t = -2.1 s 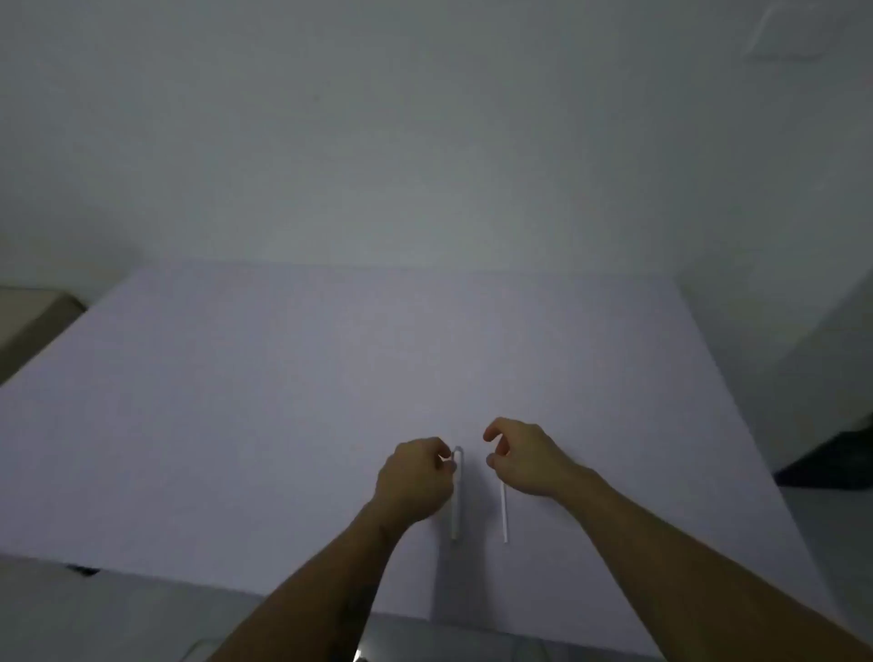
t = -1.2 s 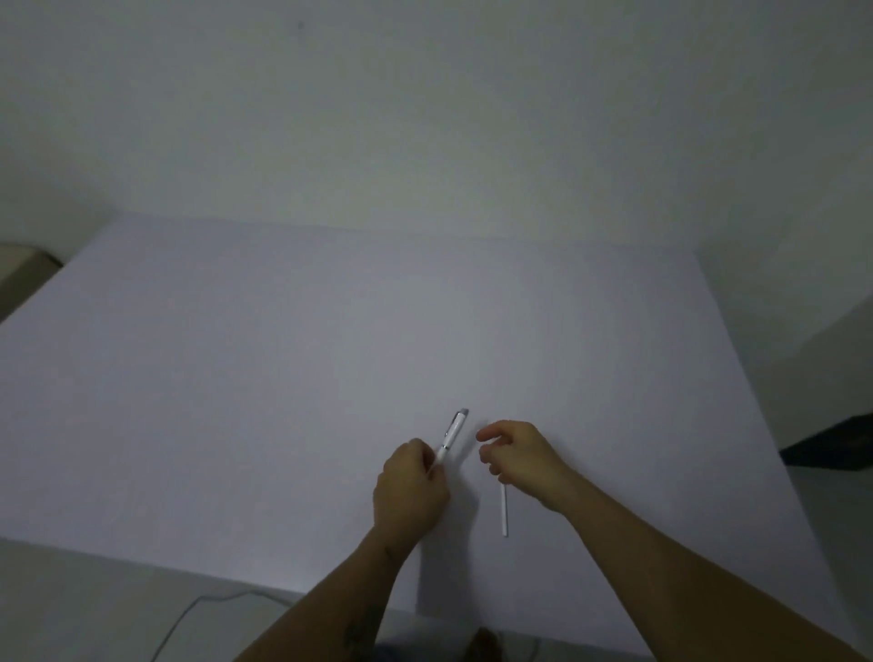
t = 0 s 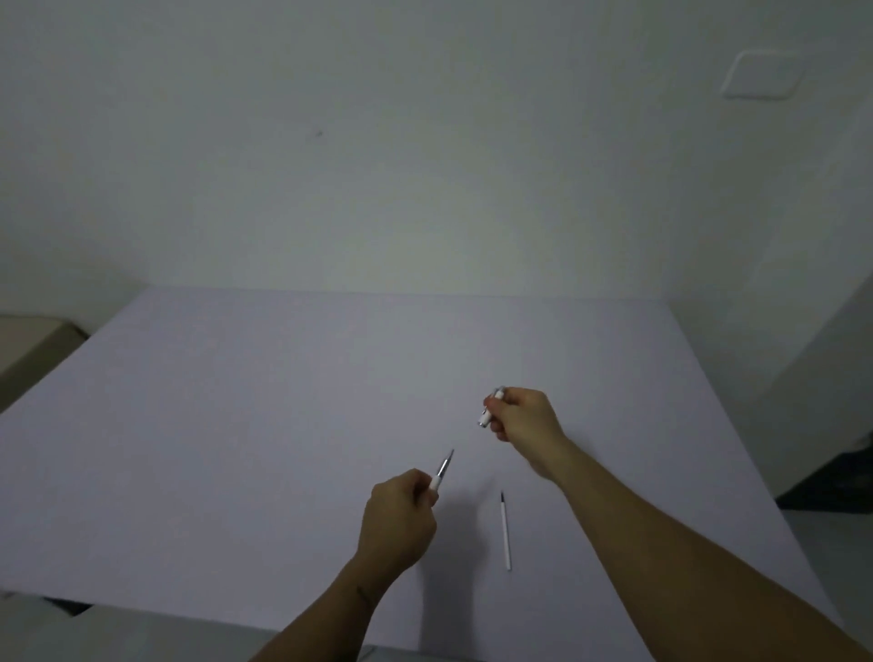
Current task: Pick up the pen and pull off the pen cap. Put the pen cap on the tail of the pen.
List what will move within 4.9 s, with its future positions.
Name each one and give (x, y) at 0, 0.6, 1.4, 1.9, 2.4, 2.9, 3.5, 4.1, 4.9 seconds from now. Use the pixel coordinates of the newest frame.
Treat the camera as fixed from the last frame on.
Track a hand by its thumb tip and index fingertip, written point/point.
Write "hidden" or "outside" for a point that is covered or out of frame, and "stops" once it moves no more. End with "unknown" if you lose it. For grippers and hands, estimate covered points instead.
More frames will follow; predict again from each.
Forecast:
white pen barrel: (434, 486) (419, 482) (419, 487) (446, 458) (453, 452) (445, 453) (451, 460) (445, 469) (419, 463)
white pen cap with clip: (491, 408) (474, 469) (468, 493) (470, 504) stops
silver pen tip section: (445, 463) (423, 458) (427, 465) (462, 435) (468, 429) (462, 432) (470, 439) (463, 446) (441, 441)
left hand: (428, 489)/(436, 492) (421, 484)/(421, 490) (421, 497)/(424, 494) (452, 469)/(446, 465) (455, 463)/(453, 462) (447, 464)/(446, 461) (453, 472)/(452, 468) (448, 480)/(447, 475) (425, 474)/(422, 470)
right hand: (491, 404)/(482, 411) (475, 468)/(467, 466) (467, 488)/(476, 482) (459, 435)/(456, 441) (462, 430)/(461, 437) (464, 434)/(452, 432) (468, 443)/(461, 445) (462, 452)/(456, 456) (440, 448)/(430, 443)

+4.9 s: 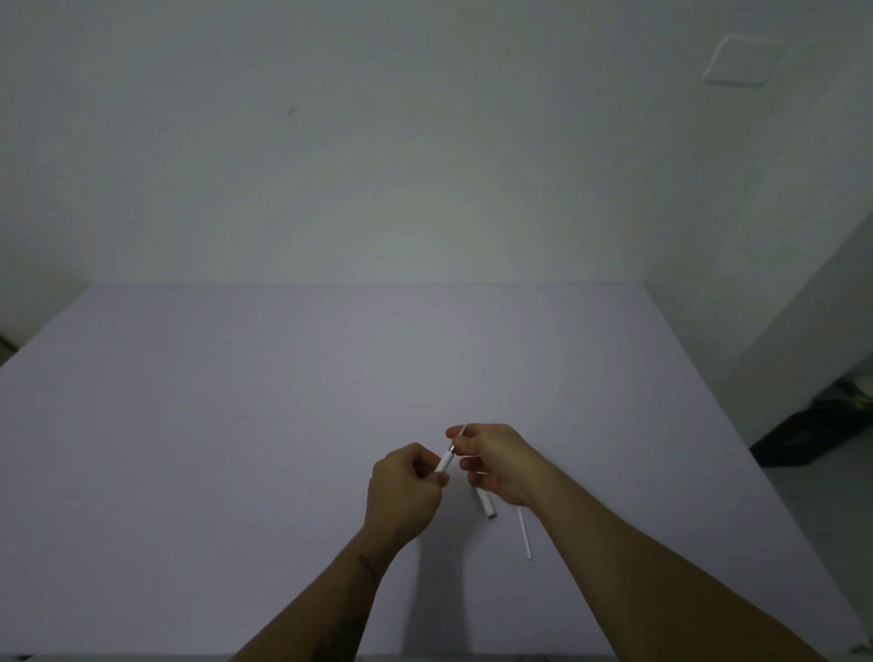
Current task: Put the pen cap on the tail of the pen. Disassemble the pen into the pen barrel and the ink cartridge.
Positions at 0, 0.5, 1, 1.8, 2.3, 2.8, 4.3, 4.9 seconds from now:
white pen barrel: (443, 464) (405, 480) (405, 482) (403, 484) (403, 495) (399, 507) (461, 508) (470, 497)
silver pen tip section: (458, 438) (425, 455) (425, 459) (425, 460) (457, 432) hidden hidden hidden
clear cartridge with black ink: hidden hidden hidden hidden (421, 471) (409, 481) (555, 519) hidden
left hand: (444, 474)/(443, 470) (405, 491)/(402, 489) (403, 494)/(400, 493) (401, 496)/(397, 495) (400, 503)/(399, 501) (405, 514)/(400, 514) (461, 517)/(460, 517) (470, 506)/(471, 507)
right hand: (457, 445)/(446, 441) (423, 460)/(414, 458) (422, 467)/(412, 461) (424, 469)/(413, 463) (460, 439)/(445, 428) (458, 520)/(457, 523) (552, 509)/(557, 510) (516, 516)/(522, 505)

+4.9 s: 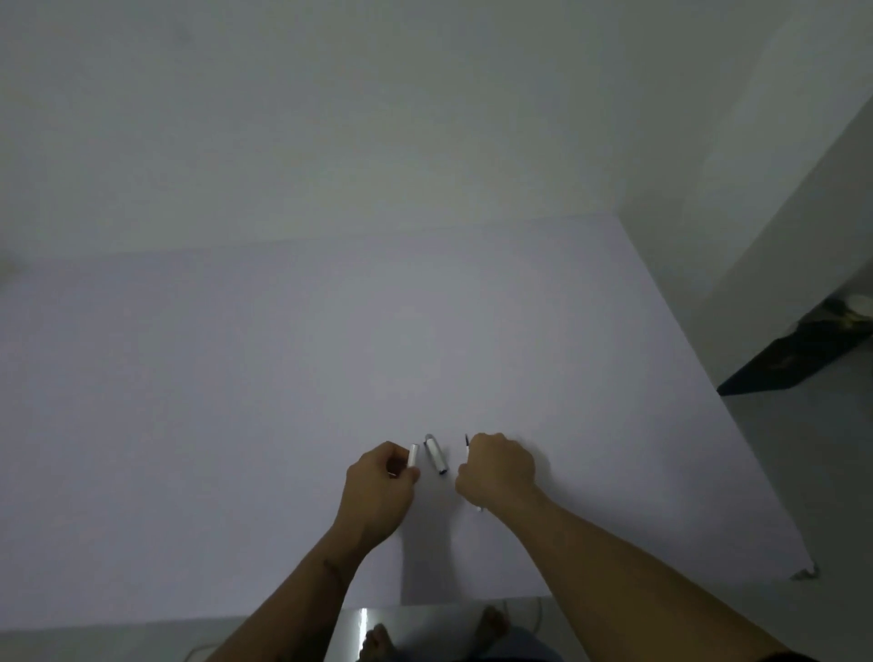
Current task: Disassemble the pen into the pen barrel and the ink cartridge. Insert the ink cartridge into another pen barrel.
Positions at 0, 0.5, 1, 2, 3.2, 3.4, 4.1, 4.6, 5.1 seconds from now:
white pen barrel: (412, 459) (397, 458) (392, 455) (343, 450) (356, 451) (353, 455) stops
silver pen tip section: hidden (403, 483) (403, 483) (403, 483) (389, 391) (388, 396) (395, 393) (370, 426) (370, 429)
white ink cartridge: (468, 453) (464, 444) (419, 402) (351, 426) (368, 427) (366, 431) (370, 433) hidden hidden
left hand: (412, 467)/(414, 468) (398, 465)/(399, 465) (392, 462)/(389, 465) (346, 458)/(342, 459) (362, 459)/(354, 458) (361, 465)/(351, 463) (357, 467)/(349, 466) (356, 463)/(348, 462) (350, 463)/(345, 463)
right hand: (467, 470)/(475, 458) (456, 464)/(470, 462) (423, 401)/(418, 409) (370, 425)/(373, 410) (392, 393)/(387, 385) (391, 397)/(386, 390) (402, 394)/(394, 387) (377, 429)/(371, 422) (360, 425)/(366, 419)

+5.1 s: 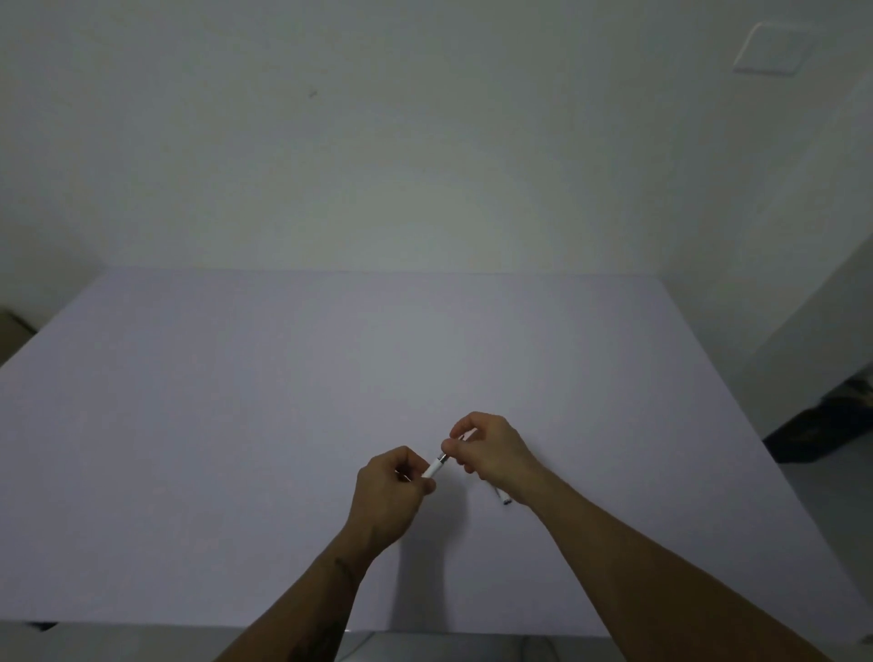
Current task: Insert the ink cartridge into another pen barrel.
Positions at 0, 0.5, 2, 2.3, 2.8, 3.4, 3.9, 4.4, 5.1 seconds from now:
white pen barrel: (431, 471) (435, 465) (418, 478) (417, 484) (413, 481) (410, 480) (420, 483) (415, 481) (408, 471)
silver pen tip section: (453, 449) (453, 442) (429, 455) (427, 463) (420, 462) (418, 460) (429, 464) (425, 462) (413, 451)
left hand: (431, 480)/(429, 480) (436, 474)/(431, 474) (419, 488)/(413, 486) (418, 496)/(412, 495) (414, 491)/(408, 489) (411, 491)/(406, 489) (419, 494)/(415, 493) (416, 490)/(411, 489) (411, 482)/(404, 480)
right hand: (446, 444)/(450, 439) (447, 443)/(447, 436) (425, 460)/(423, 458) (427, 464)/(426, 467) (428, 471)/(417, 459) (425, 460)/(420, 461) (434, 467)/(426, 459) (431, 469)/(421, 458) (425, 453)/(415, 445)

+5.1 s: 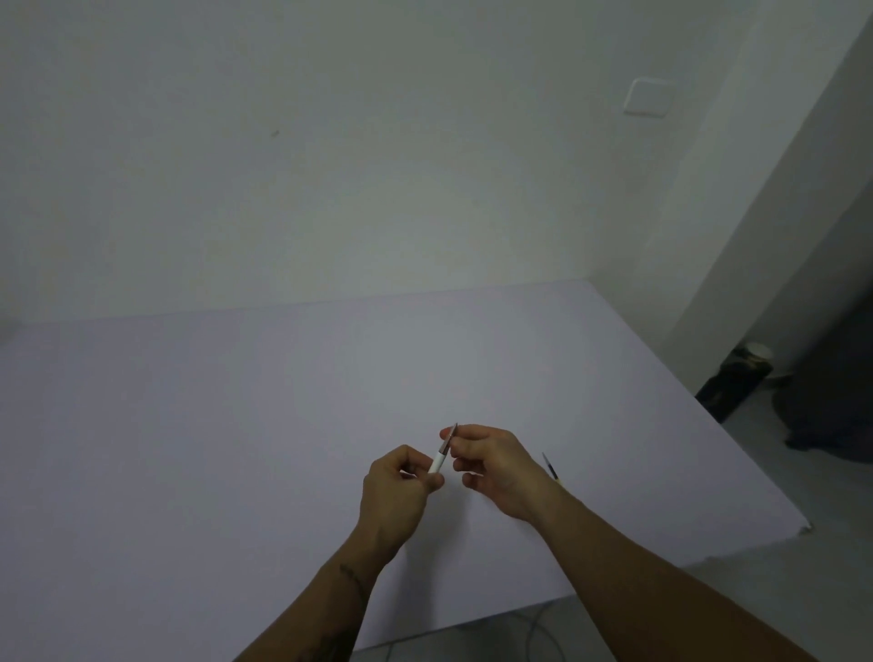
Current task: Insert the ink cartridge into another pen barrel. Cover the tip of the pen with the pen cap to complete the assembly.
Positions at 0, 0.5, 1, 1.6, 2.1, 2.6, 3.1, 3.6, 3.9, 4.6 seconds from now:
white pen barrel: (436, 465) (441, 463) (440, 463) (443, 464) (444, 461) (449, 465) (474, 457) (487, 459) (486, 477) (495, 457)
white pen cap with clip: hidden hidden hidden hidden hidden hidden (510, 474) (510, 474) (501, 463) (520, 400)
silver pen tip section: (449, 438) (453, 436) (454, 437) (457, 438) (457, 437) (461, 441) (485, 433) (489, 436) (487, 453) (498, 435)
left hand: (440, 475)/(435, 474) (443, 472)/(439, 471) (441, 472)/(438, 470) (446, 474)/(441, 471) (445, 471)/(441, 468) (450, 476)/(450, 473) (472, 464)/(474, 462) (488, 468)/(492, 466) (486, 485)/(490, 484) (498, 464)/(497, 463)
right hand: (451, 445)/(439, 440) (447, 439)/(442, 442) (445, 439)/(445, 445) (446, 434)/(451, 445) (453, 437)/(447, 441) (458, 442)/(452, 445) (484, 440)/(481, 436) (509, 458)/(513, 456) (498, 463)/(506, 458) (520, 405)/(518, 394)

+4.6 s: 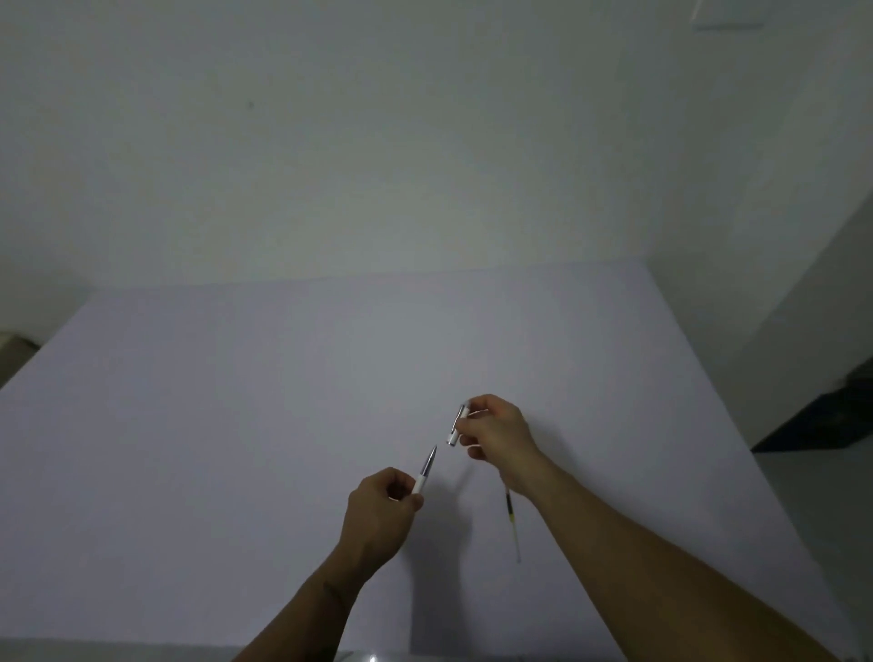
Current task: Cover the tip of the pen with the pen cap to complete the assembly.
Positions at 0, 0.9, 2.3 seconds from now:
white pen barrel: (419, 486) (427, 463) (463, 534)
white pen cap with clip: (458, 424) (442, 426) (462, 466)
left hand: (420, 494)/(419, 492) (427, 473)/(427, 471) (399, 504)/(387, 457)
right hand: (459, 430)/(460, 416) (440, 430)/(437, 427) (458, 486)/(458, 460)

